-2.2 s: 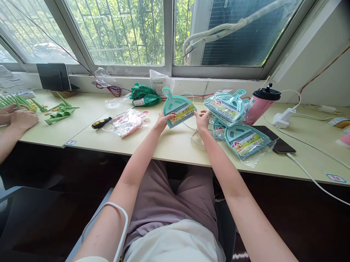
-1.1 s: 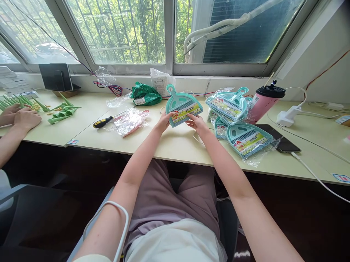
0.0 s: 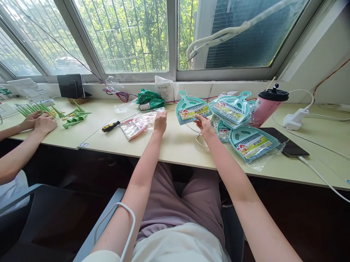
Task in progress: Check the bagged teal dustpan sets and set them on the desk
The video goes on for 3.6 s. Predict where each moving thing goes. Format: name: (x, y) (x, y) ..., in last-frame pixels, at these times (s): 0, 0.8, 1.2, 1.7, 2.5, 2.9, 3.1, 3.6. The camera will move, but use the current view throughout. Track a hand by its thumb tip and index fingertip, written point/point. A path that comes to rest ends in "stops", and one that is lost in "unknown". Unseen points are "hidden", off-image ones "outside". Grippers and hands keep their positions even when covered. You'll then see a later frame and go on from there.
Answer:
teal dustpan and brush set: (192, 109) (196, 107) (197, 107) (195, 108) (181, 121) (182, 120) (180, 121) (189, 108)
clear plastic bag: (147, 119) (155, 114) (154, 111) (163, 115) (159, 108) (156, 100) (164, 95) (173, 86)
left hand: (164, 119)/(171, 113) (169, 118)/(172, 111) (166, 117)/(174, 118) (168, 121)/(169, 116) (154, 114)/(156, 113) (155, 109)/(156, 109) (163, 107)/(163, 109) (168, 104)/(158, 98)
right hand: (196, 115)/(198, 116) (199, 114)/(202, 115) (200, 113)/(202, 115) (198, 114)/(201, 115) (187, 124)/(188, 122) (187, 122)/(189, 121) (185, 124)/(187, 123) (191, 117)/(194, 117)

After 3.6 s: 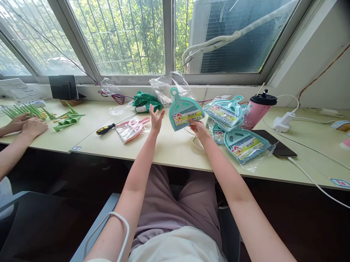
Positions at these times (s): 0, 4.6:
teal dustpan and brush set: (185, 111) (176, 113)
right hand: (188, 120)/(191, 120) (181, 120)/(183, 121)

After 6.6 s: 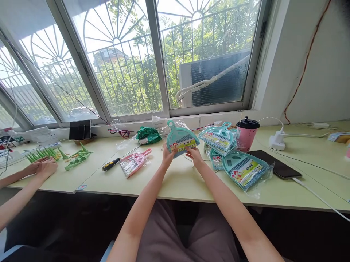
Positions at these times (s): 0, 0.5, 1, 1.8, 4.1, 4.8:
teal dustpan and brush set: (181, 139) (183, 140) (183, 140) (191, 135) (179, 140) (183, 141)
clear plastic bag: (178, 134) (180, 135) (180, 135) (189, 132) (179, 139) (182, 139)
left hand: (178, 148)/(170, 142) (182, 151)/(173, 142) (180, 150)/(171, 142) (179, 152)/(178, 158) unknown
right hand: (184, 146)/(187, 146) (195, 142)/(194, 143) (192, 142)/(192, 142) (195, 141)/(197, 139) (185, 145)/(186, 144) (191, 144)/(190, 144)

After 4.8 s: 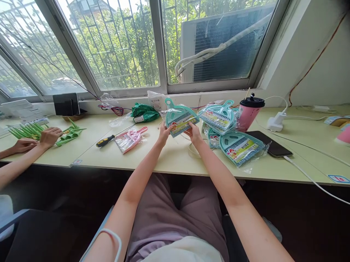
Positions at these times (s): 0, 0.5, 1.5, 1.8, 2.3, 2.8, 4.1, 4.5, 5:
teal dustpan and brush set: (180, 119) (180, 119) (182, 117) (183, 115) (182, 116) (178, 121) (168, 124) (169, 124) (171, 124)
clear plastic bag: (179, 117) (180, 117) (182, 116) (183, 115) (182, 115) (179, 120) (167, 124) (168, 124) (171, 124)
left hand: (175, 124)/(170, 119) (176, 126)/(173, 121) (170, 121)/(171, 126) (170, 120)/(171, 126) (172, 120)/(173, 123) (177, 127)/(174, 125) (164, 130)/(164, 128) (165, 131)/(164, 129) (168, 130)/(167, 126)
right hand: (189, 123)/(187, 122) (188, 122)/(188, 123) (188, 122)/(189, 120) (188, 122)/(190, 119) (188, 121)/(189, 119) (186, 125)/(185, 124) (182, 123)/(182, 117) (181, 123)/(181, 123) (183, 120)/(182, 121)

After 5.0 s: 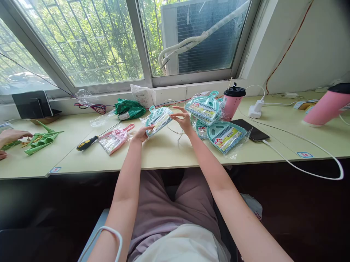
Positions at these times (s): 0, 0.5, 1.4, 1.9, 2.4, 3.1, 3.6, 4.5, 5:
teal dustpan and brush set: (159, 119) (160, 119) (161, 118) (162, 117) (165, 118) (163, 113) (165, 113) (159, 112) (175, 116)
clear plastic bag: (158, 119) (159, 119) (160, 118) (161, 117) (165, 118) (163, 113) (165, 113) (158, 112) (175, 116)
left hand: (156, 126)/(155, 122) (157, 127)/(156, 124) (158, 125)/(156, 123) (159, 126)/(157, 122) (154, 117)/(160, 120) (157, 120)/(153, 121) (161, 122)/(155, 120) (156, 119)/(151, 119) (149, 114)/(154, 118)
right hand: (170, 115)/(169, 115) (171, 114)/(167, 114) (175, 113)/(171, 113) (176, 113)/(176, 110) (179, 116)/(178, 117) (177, 116)/(175, 115) (170, 121)/(179, 115) (165, 120)/(163, 122) (178, 120)/(177, 120)

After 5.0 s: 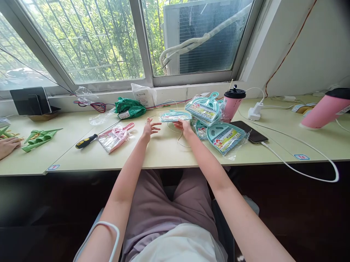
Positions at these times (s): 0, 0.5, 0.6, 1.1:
left hand: (150, 114)/(154, 118) (155, 117)/(157, 121) (158, 120)/(158, 121) (141, 129)/(131, 123)
right hand: (178, 120)/(177, 120) (178, 119)/(176, 121) (176, 117)/(175, 124) (168, 120)/(168, 130)

